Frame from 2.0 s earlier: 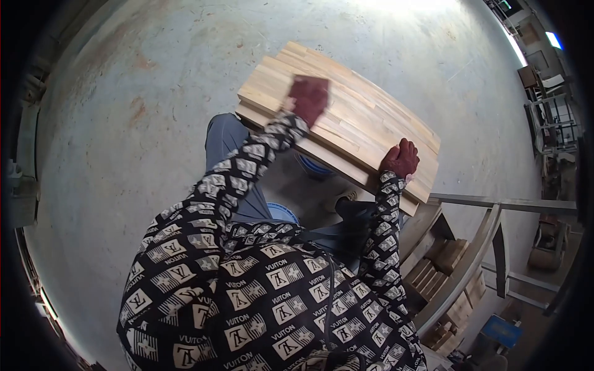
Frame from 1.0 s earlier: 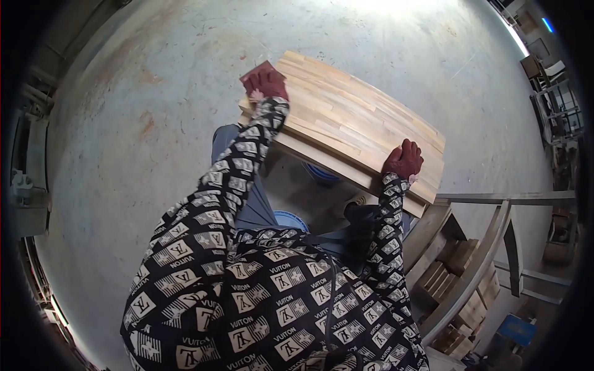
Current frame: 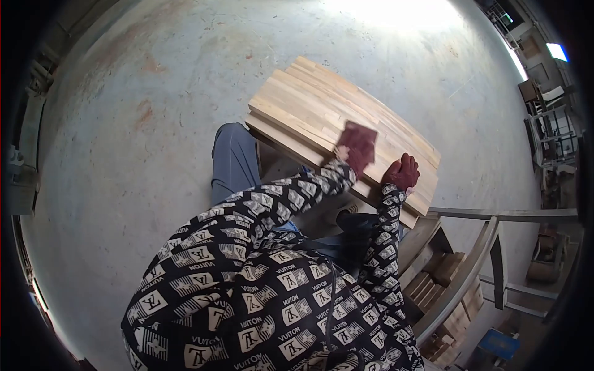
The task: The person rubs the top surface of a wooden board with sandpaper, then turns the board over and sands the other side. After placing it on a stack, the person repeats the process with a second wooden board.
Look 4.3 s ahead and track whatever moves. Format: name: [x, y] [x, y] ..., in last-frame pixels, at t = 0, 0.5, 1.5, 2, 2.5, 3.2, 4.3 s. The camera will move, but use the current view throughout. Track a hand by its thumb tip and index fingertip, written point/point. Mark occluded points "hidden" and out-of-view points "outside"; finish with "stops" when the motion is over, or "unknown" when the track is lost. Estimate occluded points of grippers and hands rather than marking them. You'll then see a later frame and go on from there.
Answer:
reddish-brown sandpaper: [359, 135] [263, 94] [362, 156] [267, 94] [333, 116] [393, 157] [337, 143]
left hand: [358, 153]/[360, 138] [285, 109]/[281, 92] [366, 182]/[373, 169] [288, 109]/[286, 89] [335, 141]/[343, 125] [395, 180]/[403, 158] [302, 111]/[283, 85]
right hand: [398, 162]/[402, 158] [398, 162]/[402, 160] [397, 163]/[401, 159] [399, 162]/[402, 159] [397, 162]/[401, 160] [402, 169]/[396, 157] [333, 161]/[331, 141]

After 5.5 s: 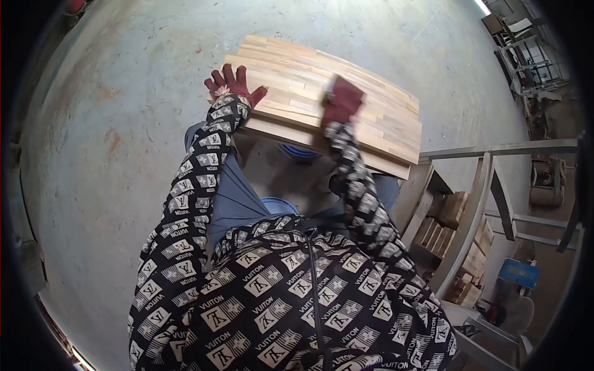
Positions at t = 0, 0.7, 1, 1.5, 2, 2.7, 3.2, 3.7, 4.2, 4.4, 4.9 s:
reddish-brown sandpaper: [346, 92] [367, 95] [331, 87] [329, 85] [410, 145] [412, 141] [294, 103] [366, 117] [410, 142] [400, 136] [388, 124]
left hand: [264, 93]/[240, 68] [263, 91]/[241, 67] [253, 90]/[242, 69] [252, 90]/[241, 70] [254, 89]/[241, 69] stops
right hand: [327, 102]/[333, 91] [345, 100]/[352, 90] [316, 102]/[320, 87] [318, 93]/[327, 83] [394, 149]/[404, 140] [394, 144]/[402, 133] [292, 130]/[290, 108] [349, 127]/[357, 119] [390, 144]/[399, 135] [383, 136]/[392, 129] [371, 131]/[376, 120]

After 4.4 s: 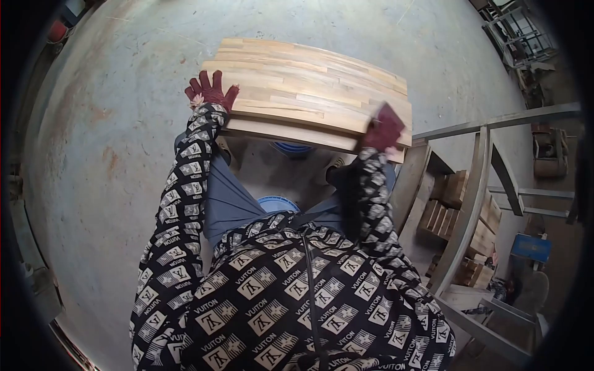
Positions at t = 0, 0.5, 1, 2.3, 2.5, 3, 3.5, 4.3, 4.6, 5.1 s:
reddish-brown sandpaper: [389, 120] [374, 109] [272, 94] [367, 90] [280, 90] [385, 116] [368, 112] [379, 114] [352, 101] [399, 120]
right hand: [372, 122]/[381, 114] [358, 118]/[362, 106] [267, 115]/[264, 96] [347, 96]/[357, 87] [274, 112]/[274, 92] [365, 121]/[375, 109] [353, 126]/[358, 111] [363, 125]/[369, 113] [337, 113]/[343, 100] [382, 127]/[387, 115]

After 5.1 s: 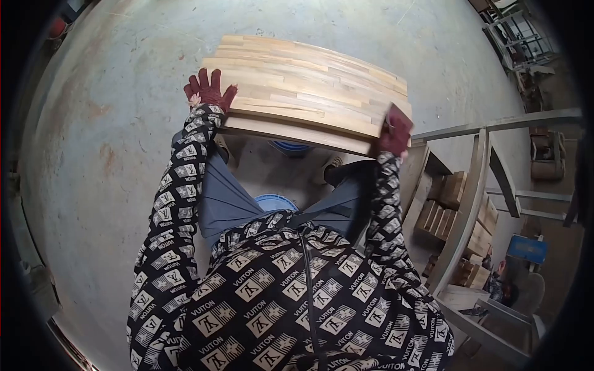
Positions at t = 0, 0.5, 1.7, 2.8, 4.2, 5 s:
reddish-brown sandpaper: [398, 121] [266, 98] [378, 112] [314, 99] [275, 99] [281, 97]
right hand: [382, 127]/[386, 116] [267, 124]/[261, 102] [357, 121]/[365, 110] [307, 120]/[308, 100] [271, 122]/[268, 102] [274, 121]/[276, 99]

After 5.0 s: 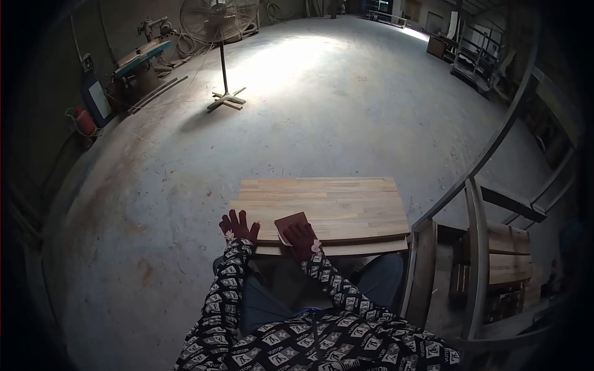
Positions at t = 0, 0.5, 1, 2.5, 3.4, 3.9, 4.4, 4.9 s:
reddish-brown sandpaper: [292, 225] [355, 214] [390, 216] [391, 219] [397, 217] [338, 221] [301, 221] [399, 218]
right hand: [291, 244]/[289, 228] [343, 229]/[348, 218] [375, 228]/[379, 218] [375, 230]/[379, 220] [370, 226]/[375, 215] [331, 239]/[331, 223] [297, 238]/[297, 223] [382, 227]/[388, 216]

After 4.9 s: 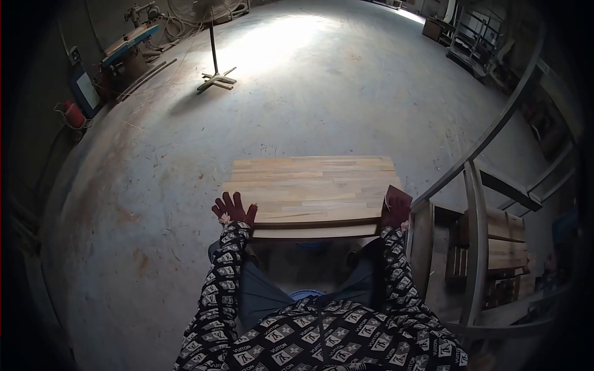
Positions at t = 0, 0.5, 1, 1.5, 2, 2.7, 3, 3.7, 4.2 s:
reddish-brown sandpaper: [398, 198] [323, 203] [310, 200] [403, 196] [305, 203] [282, 211] [388, 197] [355, 196] [276, 211]
right hand: [380, 207]/[386, 196] [320, 223]/[317, 206] [305, 218]/[307, 201] [383, 205]/[390, 194] [303, 224]/[300, 207] [284, 231]/[280, 214] [371, 211]/[375, 198] [345, 211]/[346, 197] [276, 231]/[273, 214]

